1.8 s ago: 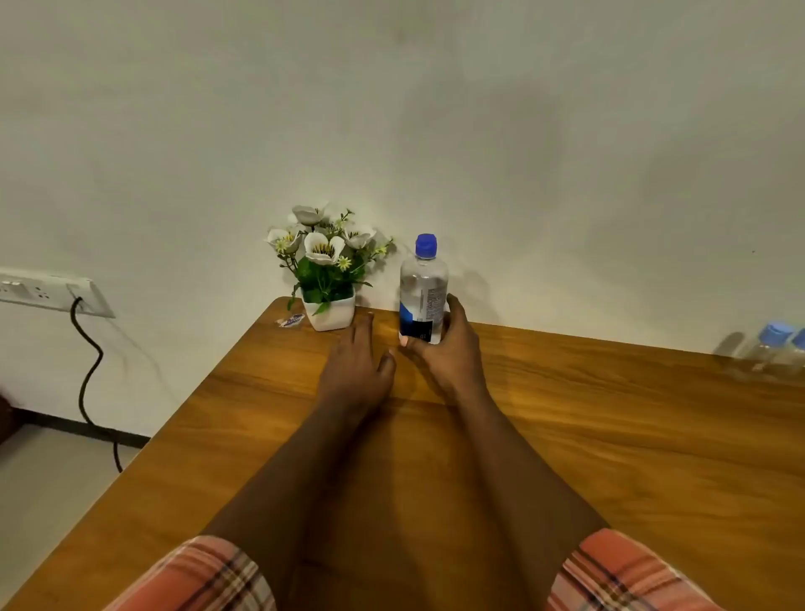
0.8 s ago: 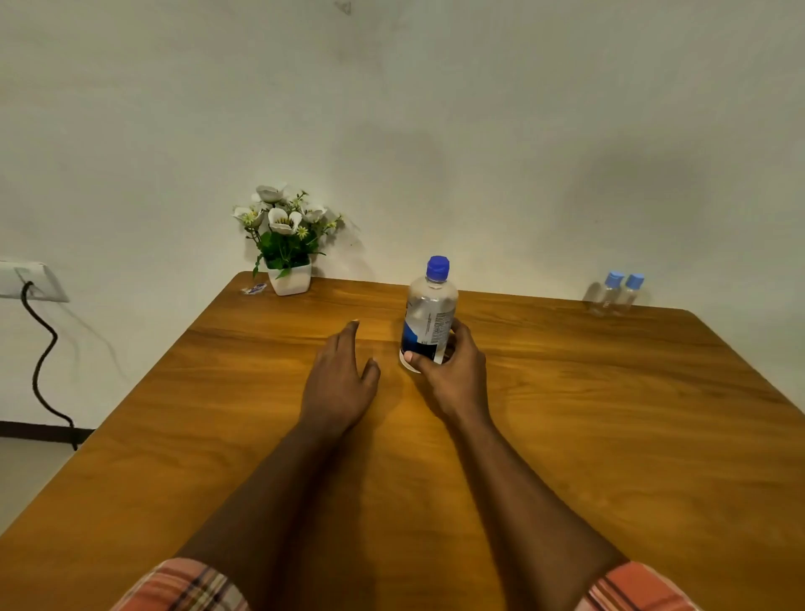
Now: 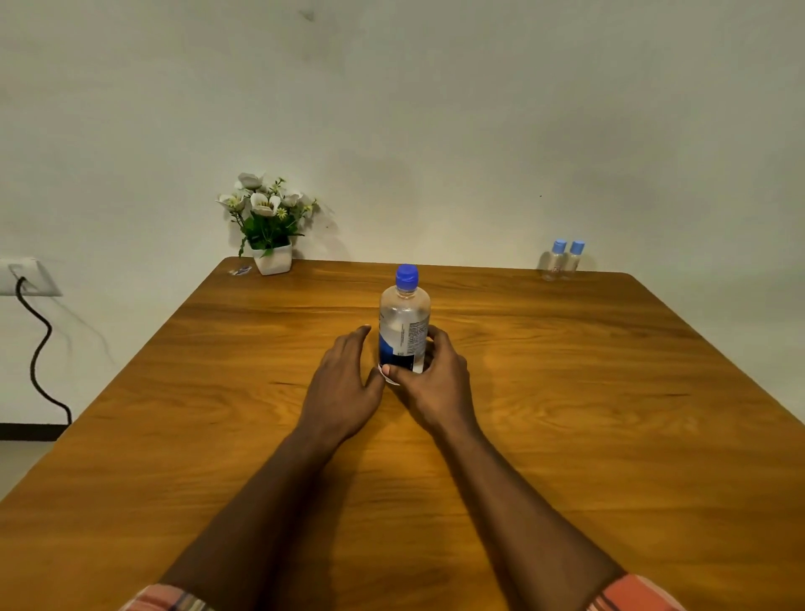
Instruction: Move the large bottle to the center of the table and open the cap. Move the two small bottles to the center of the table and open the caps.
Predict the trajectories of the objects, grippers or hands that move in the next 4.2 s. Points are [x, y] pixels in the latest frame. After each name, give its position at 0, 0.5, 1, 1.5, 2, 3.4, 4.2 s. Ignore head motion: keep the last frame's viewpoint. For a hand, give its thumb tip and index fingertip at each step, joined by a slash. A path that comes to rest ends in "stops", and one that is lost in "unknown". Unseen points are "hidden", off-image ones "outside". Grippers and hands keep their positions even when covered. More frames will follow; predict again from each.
large clear bottle with blue label: [404, 329] [402, 333] [403, 332] [404, 332] [403, 330] [387, 327] [387, 327]
dark blue cap: [407, 276] [407, 278] [409, 284] [407, 282] [405, 275] [423, 355] [423, 355]
left hand: [383, 364]/[364, 317] [382, 365]/[364, 313] [409, 358]/[374, 313] [410, 360]/[375, 315] [414, 358]/[377, 315] [385, 372]/[358, 336] [538, 337]/[532, 316]
right hand: [377, 368]/[415, 324] [422, 301]/[440, 277] [386, 279]/[403, 265] [367, 273]/[405, 265] [403, 286]/[391, 270] [425, 366]/[444, 332] [560, 332]/[575, 316]

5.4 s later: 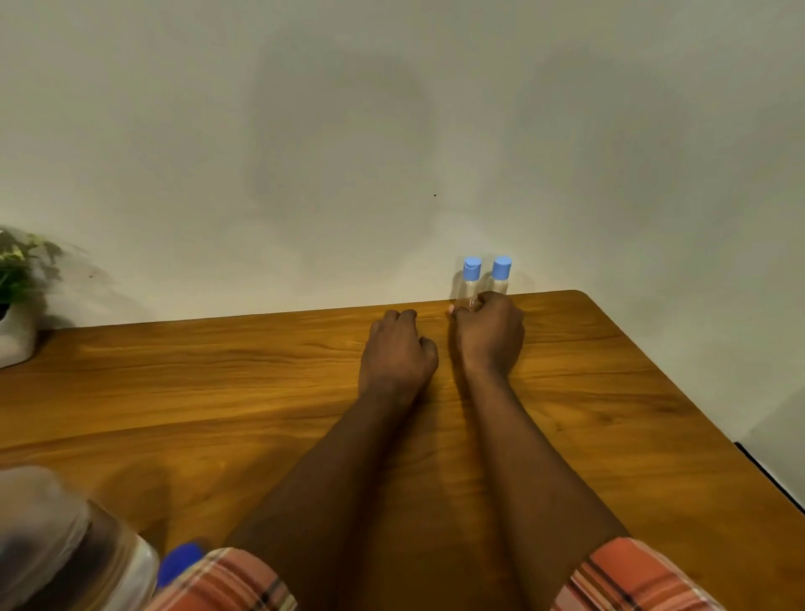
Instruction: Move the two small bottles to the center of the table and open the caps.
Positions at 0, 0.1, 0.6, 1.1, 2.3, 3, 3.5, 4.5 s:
small clear bottle: [468, 292] [466, 292] [463, 342] [420, 548] outside outside outside outside
small light blue cap: [472, 268] [468, 268] [469, 311] [422, 508] outside outside outside outside
left hand: [421, 334]/[408, 307] [423, 335]/[410, 312] [425, 364]/[419, 345] [388, 574]/[387, 505] outside outside outside outside
right hand: [454, 300]/[473, 299] [457, 297]/[472, 300] [454, 347]/[468, 342] [399, 550]/[434, 516] outside outside outside outside

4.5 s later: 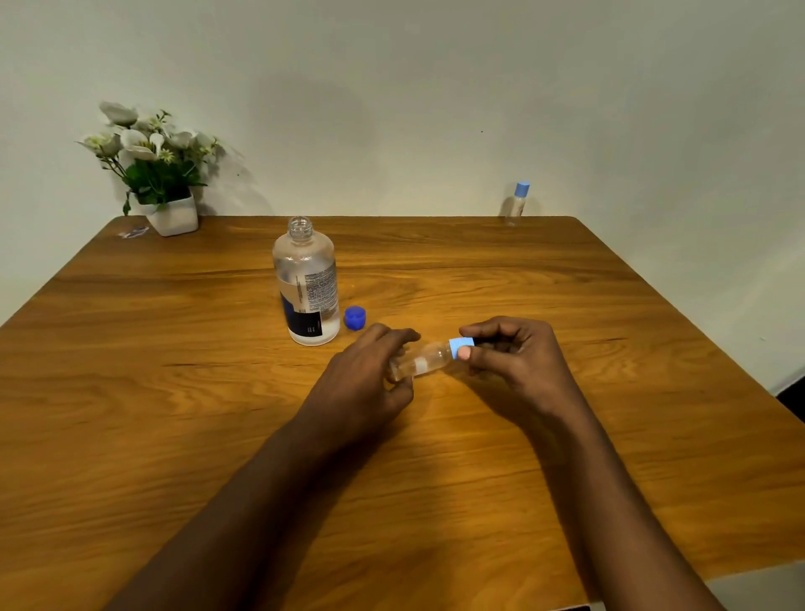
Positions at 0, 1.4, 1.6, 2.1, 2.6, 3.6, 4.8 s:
small clear bottle: [421, 362] [438, 321] stops
small clear bottle: [517, 210] [517, 210] [517, 210] [517, 210] [517, 210] [514, 211] [524, 359]
small light blue cap: [522, 190] [522, 190] [522, 190] [522, 190] [522, 190] [521, 190] [541, 325]
left hand: [414, 378]/[422, 333] [442, 343]/[431, 311] [445, 349]/[419, 300] [508, 373]/[509, 340] [547, 303]/[539, 273] [503, 232]/[490, 210] [519, 379]/[504, 339]
right hand: [457, 353]/[459, 333] [458, 340]/[482, 294] [453, 349]/[490, 293] [503, 342]/[520, 302] [559, 298]/[577, 271] [504, 219]/[519, 206] [506, 373]/[523, 353]

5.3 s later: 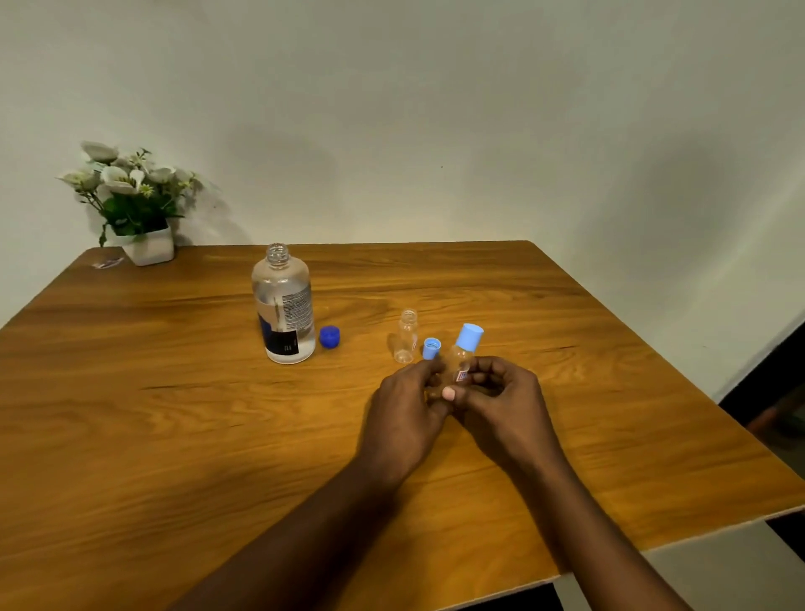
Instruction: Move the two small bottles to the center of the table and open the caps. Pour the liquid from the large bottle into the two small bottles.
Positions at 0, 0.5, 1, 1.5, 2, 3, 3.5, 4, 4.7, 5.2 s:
small clear bottle: [457, 369] [433, 374] [423, 381] [423, 383] [421, 380] [422, 381] [414, 352] [409, 367] stops
small light blue cap: [469, 336] [465, 364] [456, 371] [456, 375] [455, 373] [458, 371] [463, 361] [457, 370] [450, 370] [450, 370]
left hand: [451, 397]/[446, 358] [426, 391]/[424, 354] [422, 392]/[417, 359] [419, 389]/[414, 357] [417, 385]/[414, 352] [417, 388]/[412, 355] [413, 368]/[407, 355] [422, 381]/[409, 360] [406, 391]/[391, 346] [288, 395]/[275, 362]
right hand: [441, 391]/[454, 369] [464, 357]/[463, 352] [455, 364]/[446, 372] [468, 347]/[462, 348] [457, 373]/[462, 355] [462, 383]/[456, 351] [462, 371]/[464, 330] [451, 381]/[460, 362] [460, 384]/[482, 344] [323, 429]/[330, 383]

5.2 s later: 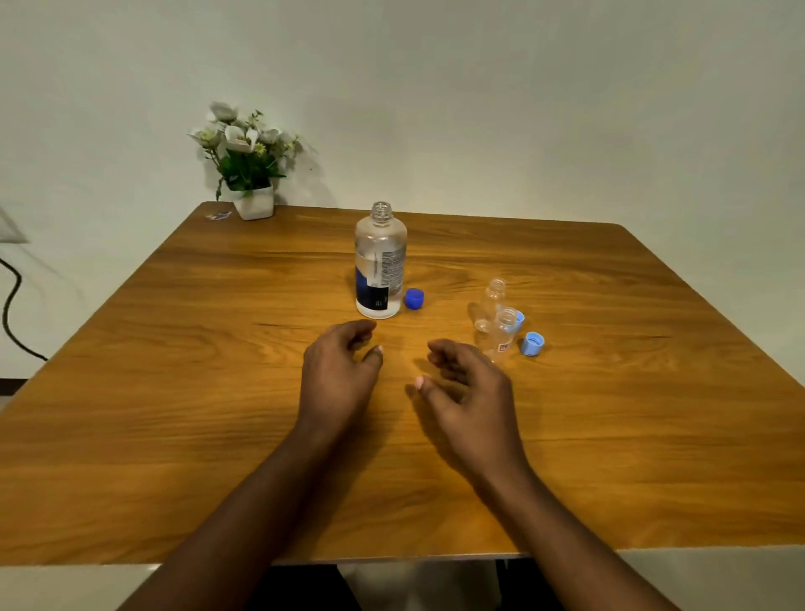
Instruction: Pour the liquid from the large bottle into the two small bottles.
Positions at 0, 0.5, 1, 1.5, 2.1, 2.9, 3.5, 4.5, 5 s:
large clear bottle with blue label: [380, 263] [380, 259] [380, 266] [417, 326] [548, 355] [588, 338] [497, 320] [446, 310] [450, 308]
small clear bottle: [499, 336] [499, 336] [499, 336] [499, 336] [499, 336] [507, 334] [397, 323] [370, 324] [374, 328]
left hand: [380, 345]/[370, 314] [343, 319]/[332, 290] [346, 323]/[333, 289] [357, 339]/[348, 307] [467, 354]/[457, 319] [512, 350]/[500, 324] [403, 341]/[399, 305] [376, 341]/[375, 302] [381, 345]/[378, 306]
right hand: [414, 378]/[425, 337] [356, 296]/[418, 250] [348, 278]/[399, 232] [377, 344]/[436, 281] [507, 374]/[564, 313] [551, 343]/[614, 292] [465, 330]/[508, 269] [438, 349]/[438, 259] [452, 350]/[437, 259]

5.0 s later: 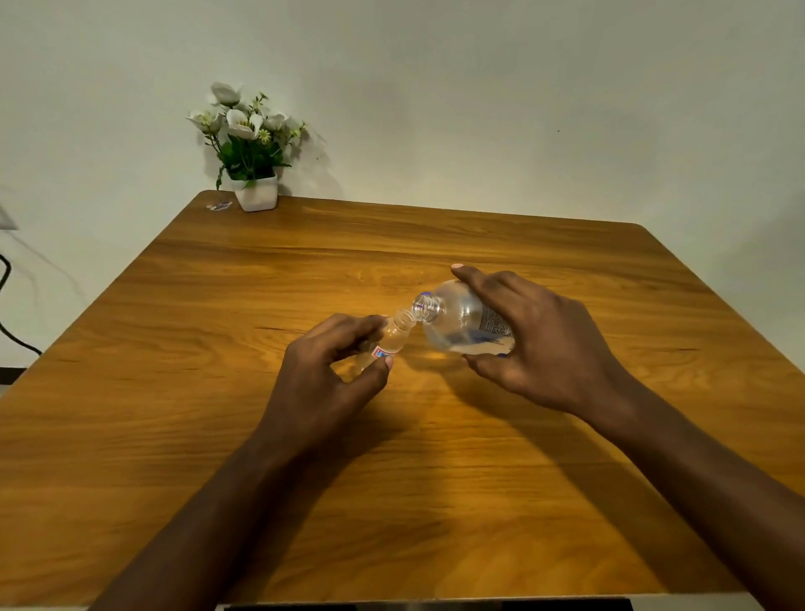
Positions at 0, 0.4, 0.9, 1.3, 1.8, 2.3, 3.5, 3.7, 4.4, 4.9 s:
large clear bottle with blue label: [468, 319] [470, 316] [470, 313] [471, 309] [471, 308] [471, 307] stops
right hand: [468, 363]/[455, 265] [472, 355]/[453, 260] [476, 351]/[451, 256] [478, 347]/[448, 253] [479, 341]/[445, 251] [481, 340]/[443, 247] stops

